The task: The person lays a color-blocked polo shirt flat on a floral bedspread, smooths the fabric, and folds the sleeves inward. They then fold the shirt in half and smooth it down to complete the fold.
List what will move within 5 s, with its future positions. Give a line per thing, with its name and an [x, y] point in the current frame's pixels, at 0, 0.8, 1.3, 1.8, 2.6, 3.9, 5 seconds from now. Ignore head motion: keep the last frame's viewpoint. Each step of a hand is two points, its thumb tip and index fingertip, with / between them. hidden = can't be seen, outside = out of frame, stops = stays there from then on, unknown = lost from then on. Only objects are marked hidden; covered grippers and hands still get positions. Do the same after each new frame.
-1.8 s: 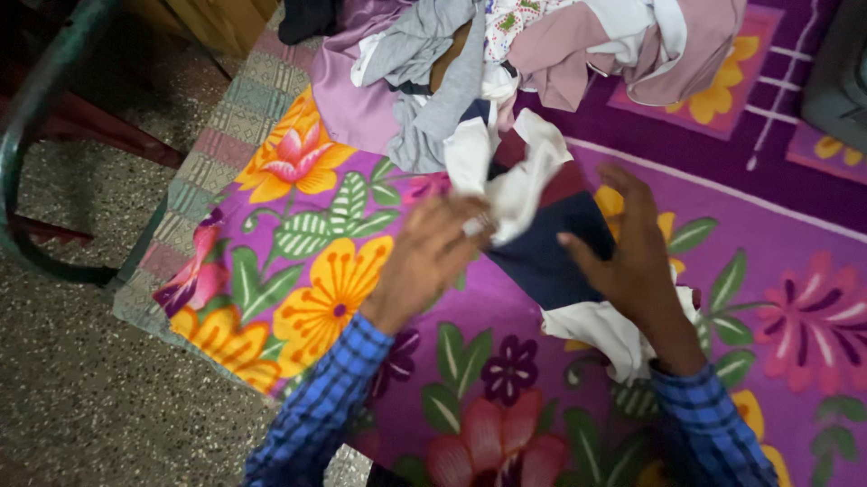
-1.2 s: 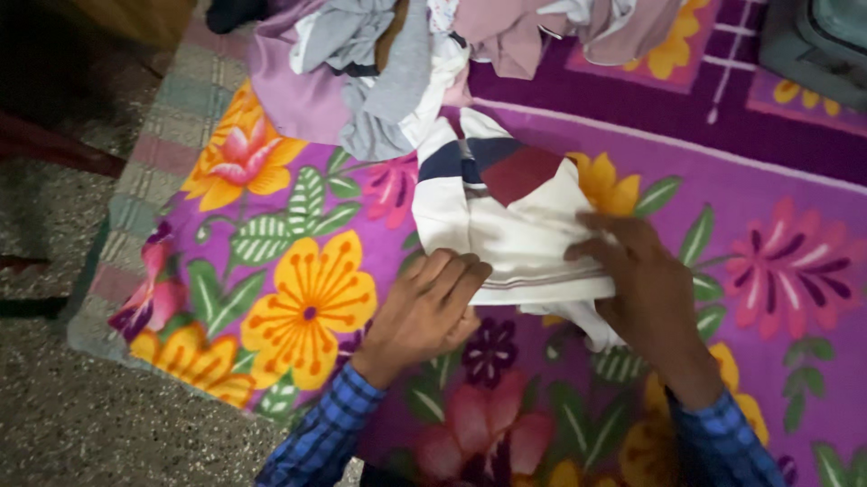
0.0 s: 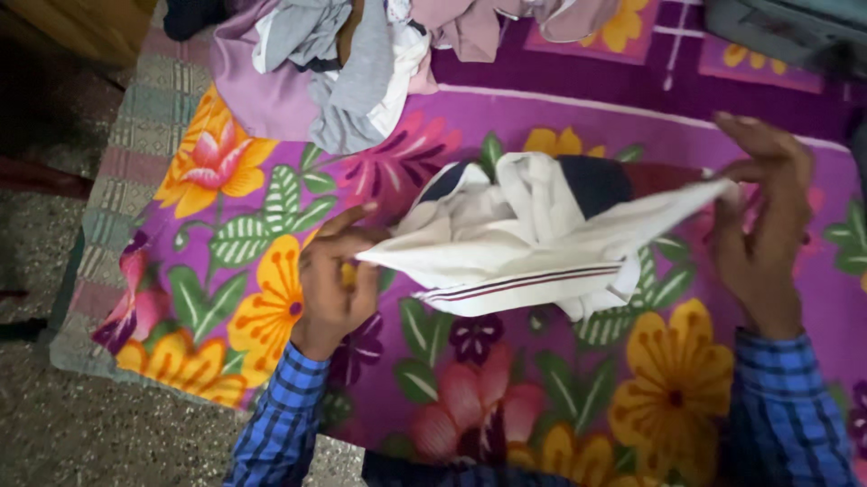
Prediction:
color-blocked polo shirt: [528, 237] [582, 159] [587, 141] [581, 161] [588, 207] [564, 235] [562, 217]
right hand: [725, 178]/[722, 168] [851, 64]/[860, 68] [758, 138]/[770, 127] [645, 306]/[656, 282] [736, 270]/[794, 236] [729, 416]/[709, 378] [802, 195]/[830, 196]

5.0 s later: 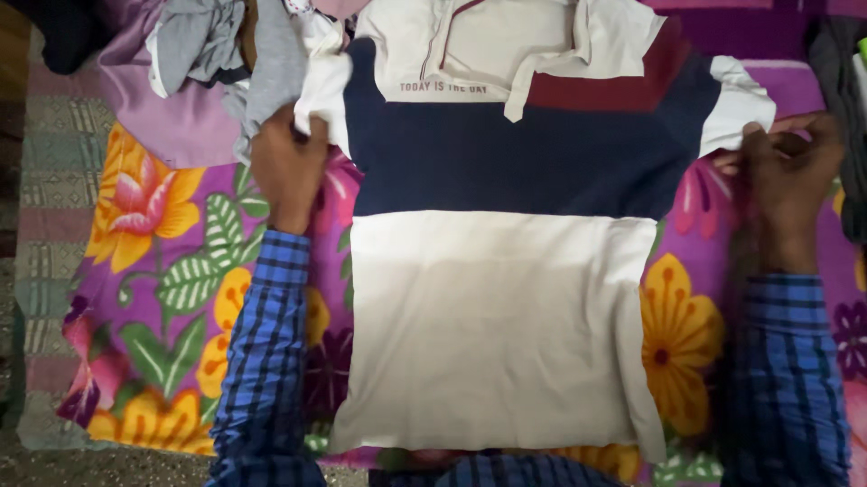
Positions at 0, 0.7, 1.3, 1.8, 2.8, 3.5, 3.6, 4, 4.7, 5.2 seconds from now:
left hand: [320, 119]/[306, 120] [416, 121]/[406, 112] [485, 88]/[480, 71] [486, 92]/[489, 71] [489, 88]/[470, 82] [484, 77]/[469, 80] [487, 84]/[472, 88] [492, 112]/[478, 96] [482, 88]/[472, 85] [487, 81]/[477, 85]
right hand: [750, 136]/[779, 132] [708, 119]/[713, 122] [505, 67]/[525, 61] [517, 68]/[516, 60] [541, 76]/[574, 44] [541, 76]/[564, 19] [537, 72]/[536, 25] [505, 85]/[529, 83] [530, 76]/[537, 67] [501, 87]/[502, 84]

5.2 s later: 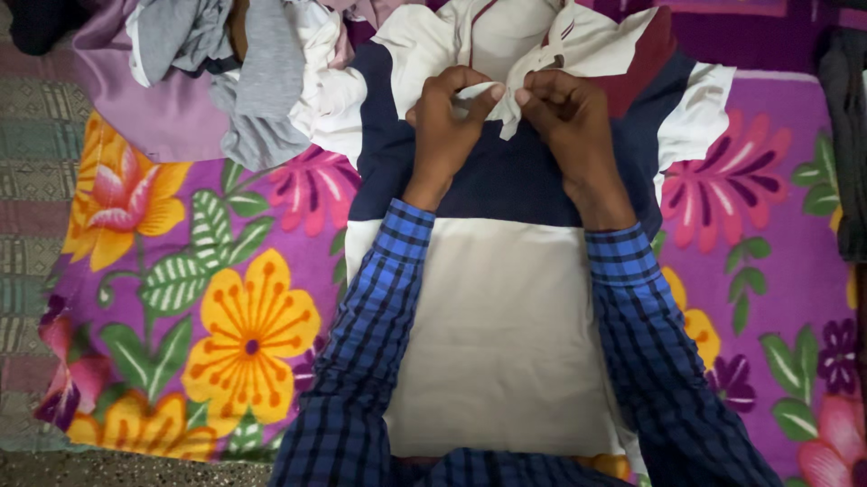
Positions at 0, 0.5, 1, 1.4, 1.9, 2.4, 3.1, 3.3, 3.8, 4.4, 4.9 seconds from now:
color-blocked polo shirt: [507, 222] [510, 224] [514, 225] [517, 226] [526, 222] [530, 225] [534, 221] [537, 221] [523, 211] [525, 224] [531, 224]
left hand: [503, 88]/[492, 90] [507, 92]/[496, 94] [507, 92]/[494, 95] [513, 91]/[501, 94] [510, 91]/[503, 94] [506, 99]/[501, 102] [506, 99]/[499, 102] [510, 99]/[505, 96] [507, 83]/[502, 85] [505, 97]/[500, 92] [521, 91]/[507, 74]
right hand: [518, 95]/[518, 91] [518, 96]/[520, 87] [526, 99]/[518, 95] [526, 105]/[532, 104] [532, 98]/[536, 87] [524, 104]/[532, 92] [516, 108]/[526, 100] [519, 102]/[533, 95] [524, 95]/[533, 89] [527, 107]/[529, 101] [532, 101]/[539, 100]

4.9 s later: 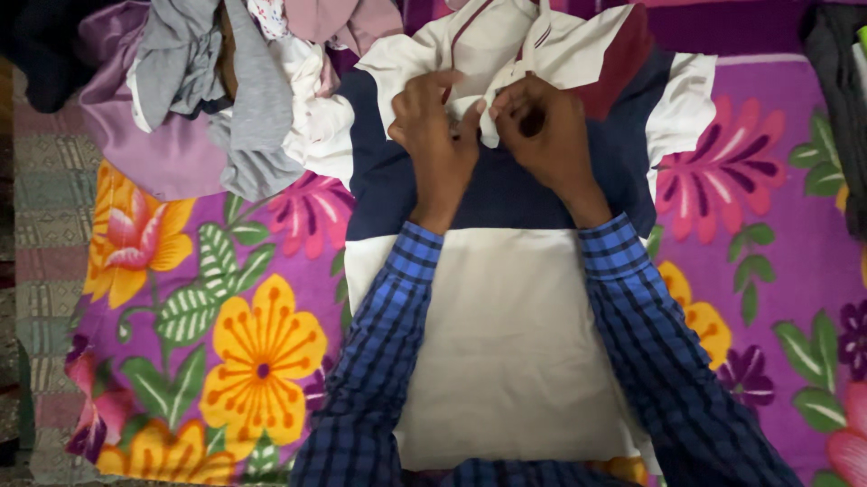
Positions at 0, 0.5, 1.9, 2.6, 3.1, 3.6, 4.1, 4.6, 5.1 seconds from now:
color-blocked polo shirt: [507, 230] [505, 231] [504, 228] [502, 229] [488, 236] [501, 235] stops
left hand: [481, 103]/[465, 87] [481, 105]/[477, 104] [489, 106]/[482, 110] [420, 89]/[416, 81] [437, 71]/[420, 76] [464, 93]/[485, 56] [481, 70]/[457, 58] [492, 74]/[475, 56] [474, 79]/[460, 70]
right hand: [495, 110]/[502, 108] [489, 107]/[496, 101] [495, 107]/[498, 103] [565, 81]/[558, 58] [512, 112]/[505, 87] [535, 92]/[523, 76] [546, 80]/[574, 41] [507, 101]/[512, 72] [514, 80]/[531, 69]

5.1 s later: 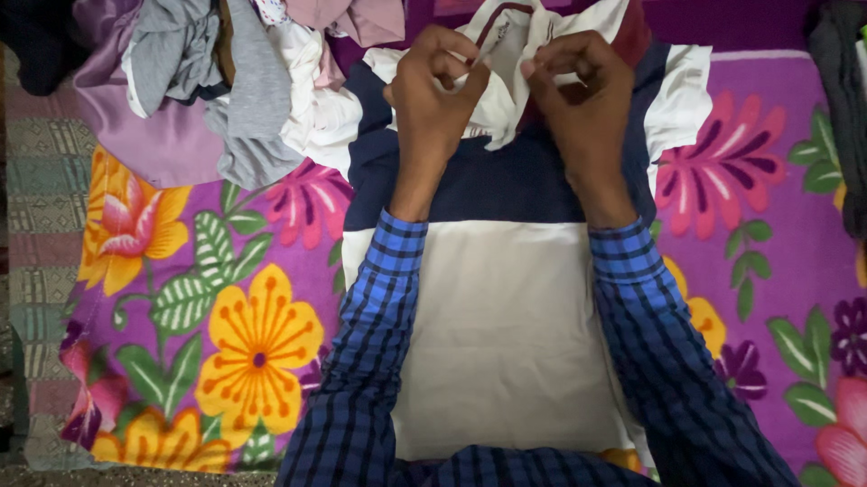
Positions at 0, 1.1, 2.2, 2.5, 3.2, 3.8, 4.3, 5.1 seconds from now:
left hand: [483, 65]/[470, 55] [486, 53]/[469, 49] [501, 70]/[497, 55] [499, 71]/[496, 47] [502, 76]/[498, 65] [503, 95]/[489, 102] [492, 74]/[493, 83] [500, 89]/[499, 96]
right hand: [524, 66]/[542, 55] [502, 85]/[521, 69] [498, 87]/[541, 34] [508, 80]/[546, 32] [504, 88]/[524, 50] [512, 85]/[520, 51] [509, 84]/[529, 47] [515, 94]/[536, 44]

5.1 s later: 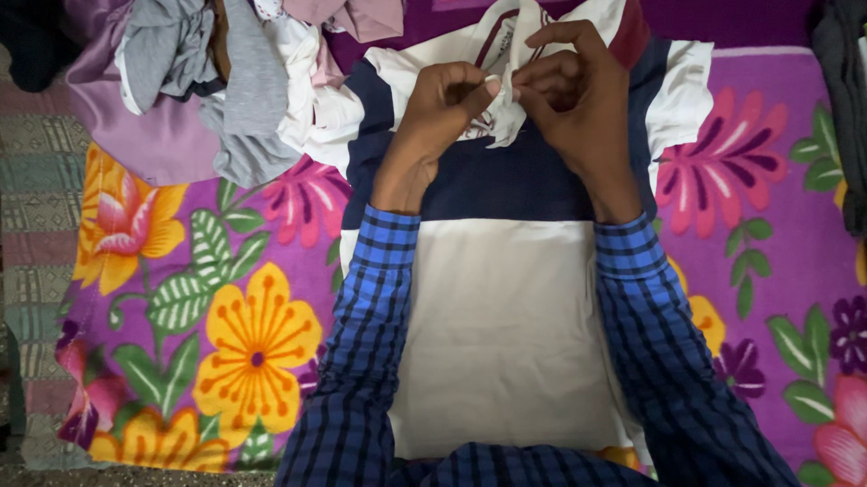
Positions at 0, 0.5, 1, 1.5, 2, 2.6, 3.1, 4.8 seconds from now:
left hand: [499, 85]/[498, 93] [500, 88]/[502, 98] [506, 88]/[498, 93] [497, 79]/[493, 75] [507, 74]/[502, 71] [509, 85]/[503, 75] [512, 99]/[507, 59] unknown
right hand: [514, 90]/[535, 40] [511, 88]/[528, 45] [505, 88]/[526, 48] [511, 86]/[529, 74] [520, 87]/[521, 85] [523, 89]/[532, 83] [637, 54]/[634, 40] [664, 81]/[692, 43]

